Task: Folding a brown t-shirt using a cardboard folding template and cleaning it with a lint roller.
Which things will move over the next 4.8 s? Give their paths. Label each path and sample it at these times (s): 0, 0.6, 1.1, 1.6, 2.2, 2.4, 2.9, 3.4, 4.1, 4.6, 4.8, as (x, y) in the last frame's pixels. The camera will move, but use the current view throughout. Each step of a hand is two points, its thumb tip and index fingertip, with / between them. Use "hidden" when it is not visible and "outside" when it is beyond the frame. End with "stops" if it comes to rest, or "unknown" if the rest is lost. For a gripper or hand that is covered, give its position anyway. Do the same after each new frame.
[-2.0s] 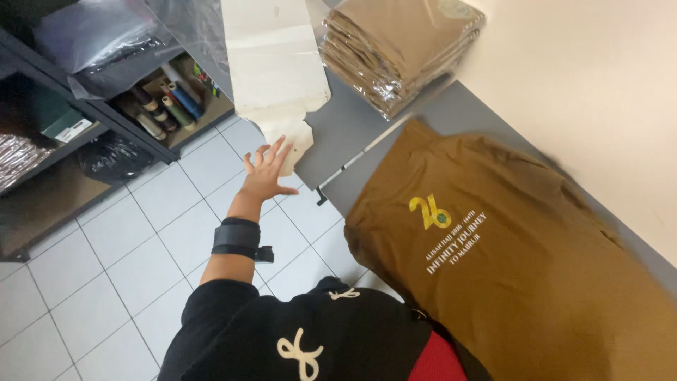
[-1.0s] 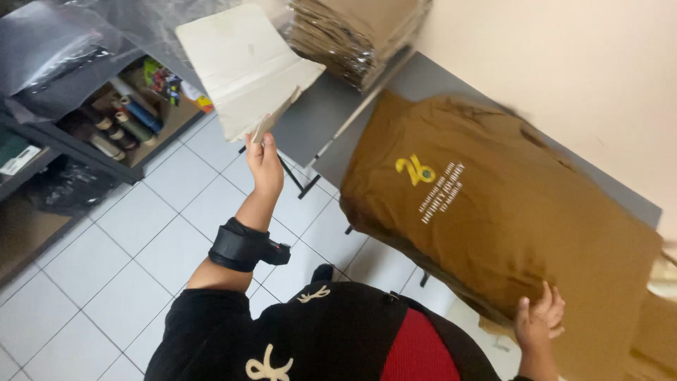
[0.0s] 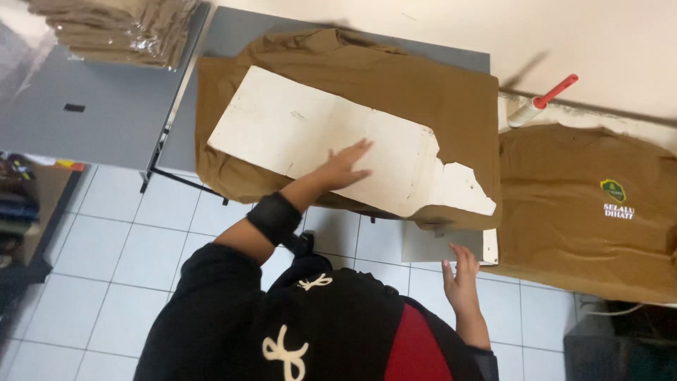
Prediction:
white cardboard folding template: (344, 141) (353, 164) (375, 170) (362, 156) (360, 157) (356, 155) (347, 147) (343, 142) (353, 137) (361, 135) (359, 131)
brown long-sleeved t-shirt: (354, 127) (354, 127) (354, 127) (354, 127) (349, 140) (347, 135) (341, 133) (339, 131) (345, 128) (347, 127) (352, 126)
left hand: (368, 173)/(368, 143) (234, 177)/(225, 156) (226, 168)/(227, 146) (226, 164)/(218, 165) (224, 158)/(214, 157) (222, 158)/(216, 160) (215, 159)/(214, 149) (211, 157)/(214, 150) (197, 147)/(196, 137) (200, 174)/(199, 169) (205, 196)/(198, 188)
right hand: (444, 262)/(450, 246) (423, 233)/(454, 220) (445, 222)/(469, 210) (332, 182)/(332, 153) (330, 165)/(314, 121) (331, 162)/(308, 118) (297, 156)/(276, 109) (280, 152)/(251, 108) (264, 157)/(254, 105) (263, 148)/(256, 104) (286, 145)/(286, 112)

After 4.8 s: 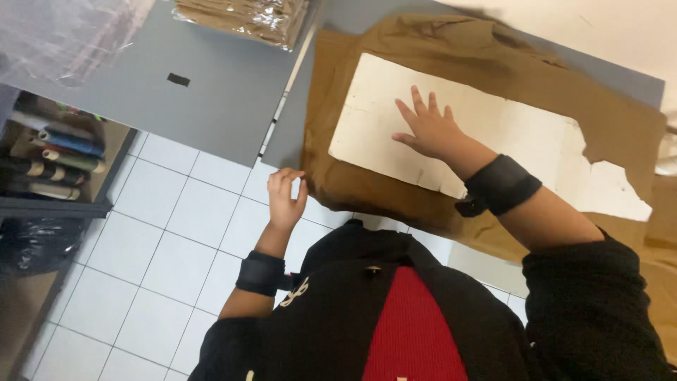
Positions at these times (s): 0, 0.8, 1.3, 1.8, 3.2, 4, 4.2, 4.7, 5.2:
brown long-sleeved t-shirt: (478, 135) (471, 152) (473, 146) (471, 149) (476, 147) (487, 164) (468, 160) (457, 159) (463, 155)
left hand: (304, 182)/(301, 174) (331, 191)/(320, 192) (346, 236)/(340, 206) (319, 219)/(330, 221) (280, 260)/(268, 254) (357, 62)/(352, 50) (373, 58)/(362, 38) (377, 45)/(368, 32) (389, 39)/(381, 31)
right hand: (395, 142)/(399, 104) (543, 231)/(558, 211) (438, 174)/(446, 126) (421, 183)/(421, 124) (419, 175)/(420, 114) (460, 164)/(474, 132) (551, 141)/(562, 122) (587, 80)/(594, 68) (562, 56)/(561, 50)

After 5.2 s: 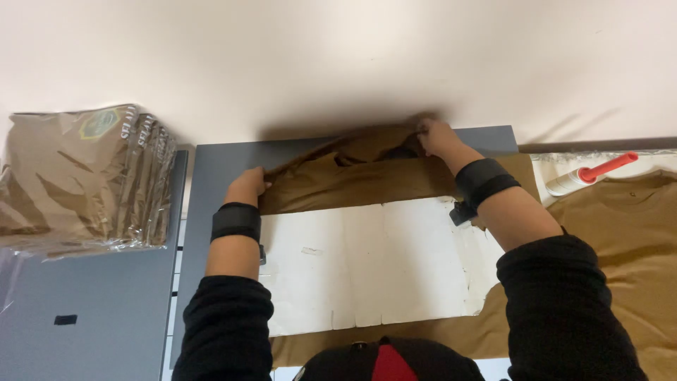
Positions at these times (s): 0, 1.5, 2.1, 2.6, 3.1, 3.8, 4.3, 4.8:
white cardboard folding template: (379, 265) (379, 265) (380, 244) (380, 243) (380, 241) (384, 237) stops
left hand: (269, 182)/(260, 177) (237, 138)/(232, 132) (251, 259)/(249, 243) (276, 336)/(261, 303) (275, 332)/(262, 306) (270, 322)/(264, 309) stops
right hand: (420, 140)/(417, 133) (494, 142)/(502, 132) (468, 285)/(467, 256) (468, 298)/(469, 268) (454, 299)/(470, 263) (450, 294)/(467, 269) (461, 287)/(467, 268) (469, 285)/(471, 268)

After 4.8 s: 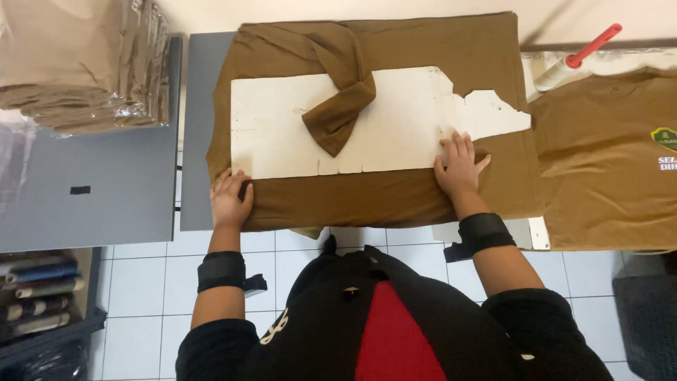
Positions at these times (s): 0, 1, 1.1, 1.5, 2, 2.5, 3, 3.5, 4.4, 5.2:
white cardboard folding template: (362, 122) (362, 122) (362, 122) (362, 122) (362, 122) (362, 122) (362, 122) (362, 122) (401, 127) (409, 147)
brown long-sleeved t-shirt: (376, 127) (376, 127) (376, 127) (376, 127) (376, 127) (378, 144) (383, 158) (404, 169) (380, 148) (393, 169)
left hand: (250, 185)/(249, 178) (251, 186)/(250, 178) (251, 185)/(250, 178) (251, 182)/(248, 174) (229, 210)/(220, 209) (272, 244)/(262, 232) (308, 270)/(307, 269) (232, 287)/(240, 271) (257, 104)/(252, 91) (299, 226)/(292, 207)
right hand: (439, 158)/(442, 143) (439, 154)/(441, 138) (439, 153)/(441, 137) (436, 145)/(439, 131) (489, 162)/(510, 145) (536, 218)/(532, 217) (548, 218)/(540, 217) (577, 188)/(567, 191) (536, 142)/(545, 142) (556, 211)/(575, 203)

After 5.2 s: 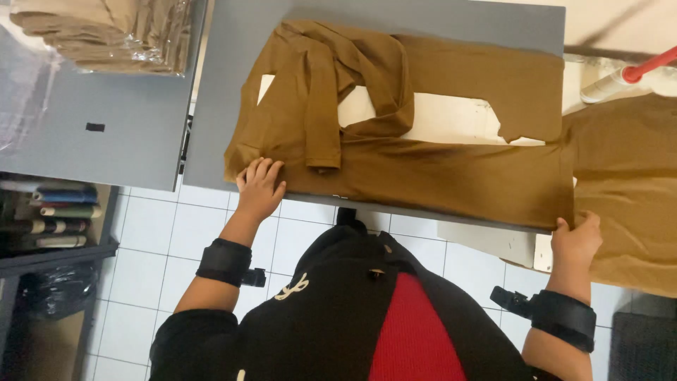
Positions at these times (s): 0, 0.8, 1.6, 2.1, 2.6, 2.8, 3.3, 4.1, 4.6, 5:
white cardboard folding template: (418, 122) (325, 82) stops
brown long-sleeved t-shirt: (397, 143) (401, 128) (373, 113) (363, 122) (378, 113) (392, 125) (401, 128) (378, 111) stops
lint roller with red handle: (630, 75) (630, 75) (630, 75) (630, 75) (630, 75) (630, 75) (630, 75) (630, 75) (630, 75) (660, 96)
left hand: (282, 182)/(279, 161) (304, 173)/(291, 137) (296, 175)/(282, 137) (296, 172)/(282, 135) (294, 167)/(278, 137) (295, 169)/(277, 142) (297, 170)/(278, 146) (293, 164)/(276, 146) (294, 170)/(281, 144) (303, 158)/(287, 123)
right hand: (559, 217)/(583, 212) (391, 138)/(376, 121) (336, 156)/(357, 148) outside (560, 115)/(570, 107) (536, 181)/(548, 179) (521, 153)/(540, 147) (599, 157)/(628, 125) outside outside

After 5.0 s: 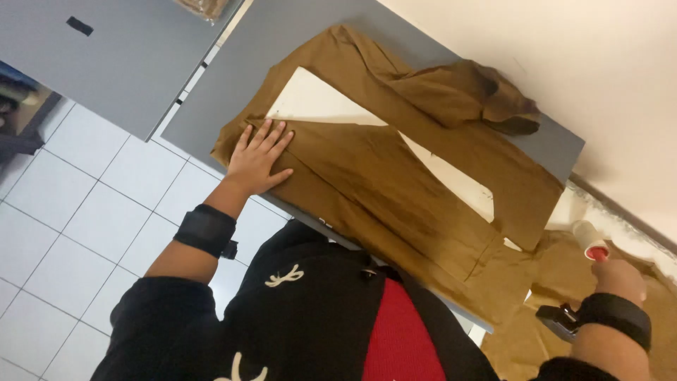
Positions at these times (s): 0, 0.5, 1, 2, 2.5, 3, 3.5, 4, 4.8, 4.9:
lint roller with red handle: (596, 250) (562, 246) (469, 197) (334, 77) (366, 100) (525, 281) (523, 281) (520, 275) (502, 280) (510, 289)
left hand: (291, 172)/(290, 132) (286, 161)/(278, 122) (256, 168)/(233, 138) (323, 196)/(321, 154) (318, 192)/(321, 155) (299, 182)/(295, 139) (292, 175)/(286, 135) (300, 172)/(291, 132) (289, 165)/(290, 123) (288, 164)/(289, 122)
right hand: (595, 262)/(605, 264) (549, 264)/(552, 271) (468, 211)/(475, 209) (351, 104)/(361, 101) (383, 130)/(387, 118) (500, 286)/(512, 283) (492, 286)/(509, 282) (486, 276)/(499, 277) (478, 281)/(487, 291) (487, 287)/(497, 299)

